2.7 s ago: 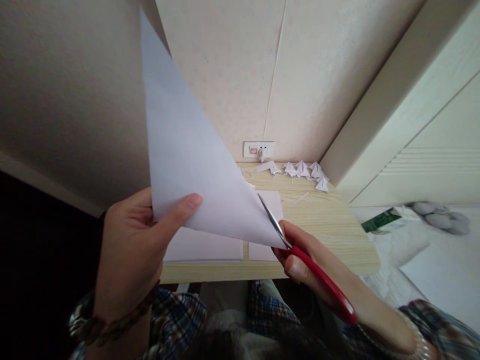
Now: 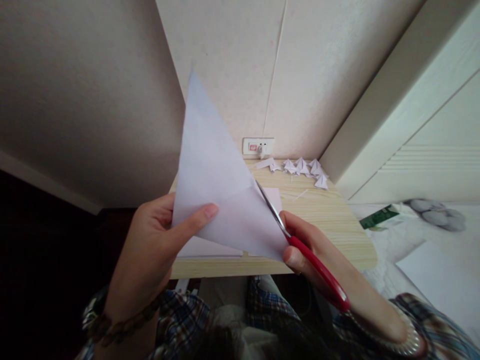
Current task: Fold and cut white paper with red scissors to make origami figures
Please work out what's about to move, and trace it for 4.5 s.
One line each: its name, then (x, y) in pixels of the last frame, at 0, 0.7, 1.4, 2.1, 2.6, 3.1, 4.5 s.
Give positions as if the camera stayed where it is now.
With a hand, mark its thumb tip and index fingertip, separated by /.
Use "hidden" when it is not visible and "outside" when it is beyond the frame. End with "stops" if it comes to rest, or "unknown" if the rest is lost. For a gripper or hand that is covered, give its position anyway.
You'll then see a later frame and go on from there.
folded white paper triangle: (219, 190) (224, 196) (233, 203) (233, 203) (243, 208) (246, 212) (238, 227)
red-handled scissors: (297, 244) (295, 243) (296, 240) (299, 242) (302, 244) (304, 240) (287, 201)
left hand: (219, 205)/(217, 206) (224, 210)/(222, 208) (234, 216)/(233, 209) (231, 215)/(232, 208) (242, 223)/(240, 216) (246, 222)/(246, 220) (216, 207)/(233, 206)
right hand: (273, 250)/(290, 248) (279, 251)/(286, 249) (274, 242)/(264, 239) (276, 247)/(275, 244) (278, 243)/(265, 236) (281, 244)/(286, 247) (277, 202)/(289, 213)

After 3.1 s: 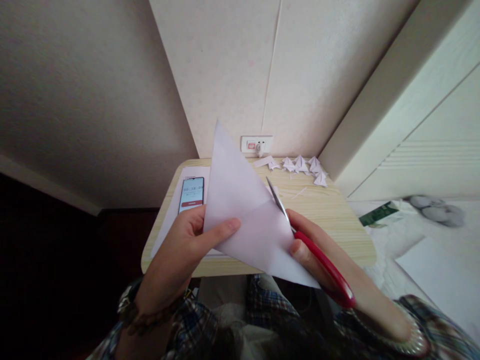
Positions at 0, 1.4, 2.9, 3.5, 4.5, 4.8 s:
folded white paper triangle: (244, 210) (236, 226) (254, 225) (241, 218) (240, 189) (229, 183)
red-handled scissors: (302, 238) (286, 198) (322, 207) (296, 226) (319, 214) (312, 219)
left hand: (244, 220)/(244, 218) (213, 206)/(230, 204) (246, 214)/(245, 204) (233, 211)/(241, 208) (232, 206)/(203, 173) (241, 201)/(226, 183)
right hand: (279, 242)/(285, 245) (276, 200)/(288, 211) (318, 211)/(309, 218) (288, 232)/(283, 238) (281, 225)/(300, 215) (275, 225)/(294, 219)

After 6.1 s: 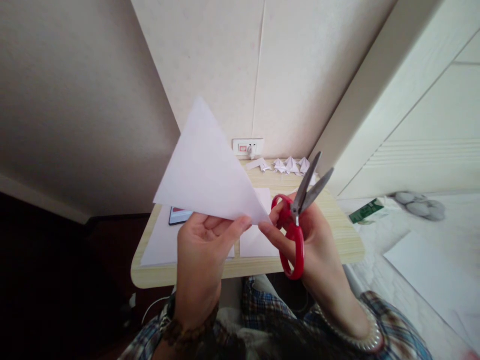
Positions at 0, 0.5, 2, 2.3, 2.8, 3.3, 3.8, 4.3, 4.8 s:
folded white paper triangle: (207, 172) (197, 172) (203, 165) (203, 165) (203, 169) (205, 171) (204, 169) (213, 171) (212, 165)
red-handled scissors: (295, 218) (286, 243) (283, 235) (283, 236) (283, 236) (283, 237) (284, 241) (282, 239) (280, 239)
left hand: (252, 212)/(238, 201) (245, 201)/(227, 184) (253, 201)/(235, 180) (256, 203)/(237, 182) (258, 198)/(237, 183) (256, 198)/(239, 186) (256, 192)/(251, 192) (259, 197)/(244, 185) (244, 200)/(237, 192)
right hand: (258, 223)/(280, 215) (289, 254)/(275, 248) (266, 230)/(268, 240) (264, 233)/(267, 242) (265, 237)/(275, 244) (271, 245)/(277, 244) (276, 254)/(281, 247) (268, 242)/(280, 245) (267, 240)/(270, 245)

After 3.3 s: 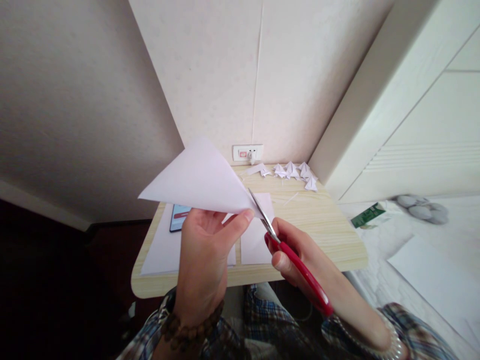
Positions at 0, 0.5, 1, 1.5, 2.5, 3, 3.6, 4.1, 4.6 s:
folded white paper triangle: (204, 182) (203, 180) (212, 181) (211, 175) (222, 183) stops
red-handled scissors: (283, 247) (284, 250) (281, 249) (279, 249) (289, 246) (290, 248) (292, 251) (291, 251) (293, 257)
left hand: (255, 207)/(238, 196) (255, 202)/(250, 202) (258, 206)/(243, 194) (243, 209)/(236, 202) (253, 218)/(258, 208) (255, 219)/(261, 209) (255, 216)/(261, 211) (257, 217)/(260, 209) (250, 211)/(257, 201)
right hand: (270, 256)/(277, 253) (275, 265)/(281, 256) (267, 253)/(280, 254) (266, 251)/(270, 255) (277, 248)/(284, 253) (278, 255)/(285, 251) (279, 259)/(284, 255) (278, 260)/(284, 255) (284, 272)/(286, 260)

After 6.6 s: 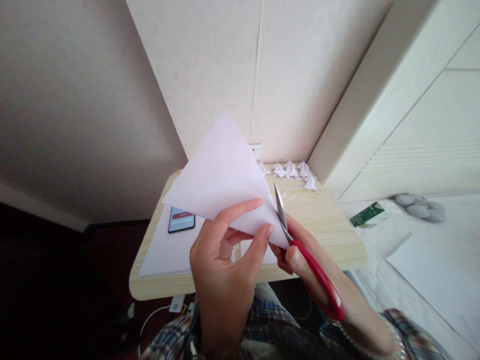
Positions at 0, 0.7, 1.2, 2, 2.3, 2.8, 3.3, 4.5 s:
folded white paper triangle: (223, 180) (227, 186) (226, 185) (226, 179) (228, 180) (237, 188) (223, 170) (212, 152)
red-handled scissors: (295, 246) (293, 243) (293, 242) (295, 240) (295, 241) (292, 221) (266, 205) (258, 191)
left hand: (267, 224)/(260, 202) (269, 226)/(261, 206) (270, 228)/(259, 206) (271, 227)/(262, 205) (272, 227)/(264, 205) (274, 229)/(268, 211) (240, 197)/(236, 187) (227, 174)/(218, 161)
right hand: (280, 249)/(282, 249) (281, 242)/(284, 248) (283, 244)/(281, 251) (284, 247)/(288, 249) (288, 246)/(289, 249) (287, 225)/(286, 234) (266, 210)/(272, 210) (250, 194)/(261, 196)

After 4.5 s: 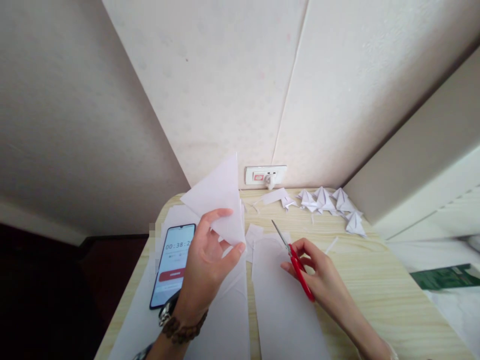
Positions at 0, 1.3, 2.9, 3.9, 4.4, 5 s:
folded white paper triangle: (221, 197) (274, 220) (267, 236) (267, 242) (275, 251) (271, 253)
red-handled scissors: (293, 258) (308, 289) stops
left hand: (245, 239)/(229, 212) (238, 236)/(243, 219) (238, 228)/(236, 217) (236, 228)/(239, 227) (246, 237)/(242, 241) (255, 243)/(258, 233)
right hand: (278, 259)/(294, 260) (298, 228)/(296, 236) (282, 248)/(284, 258) (282, 250)/(277, 242) (292, 243)/(300, 227) (282, 257)/(282, 223)

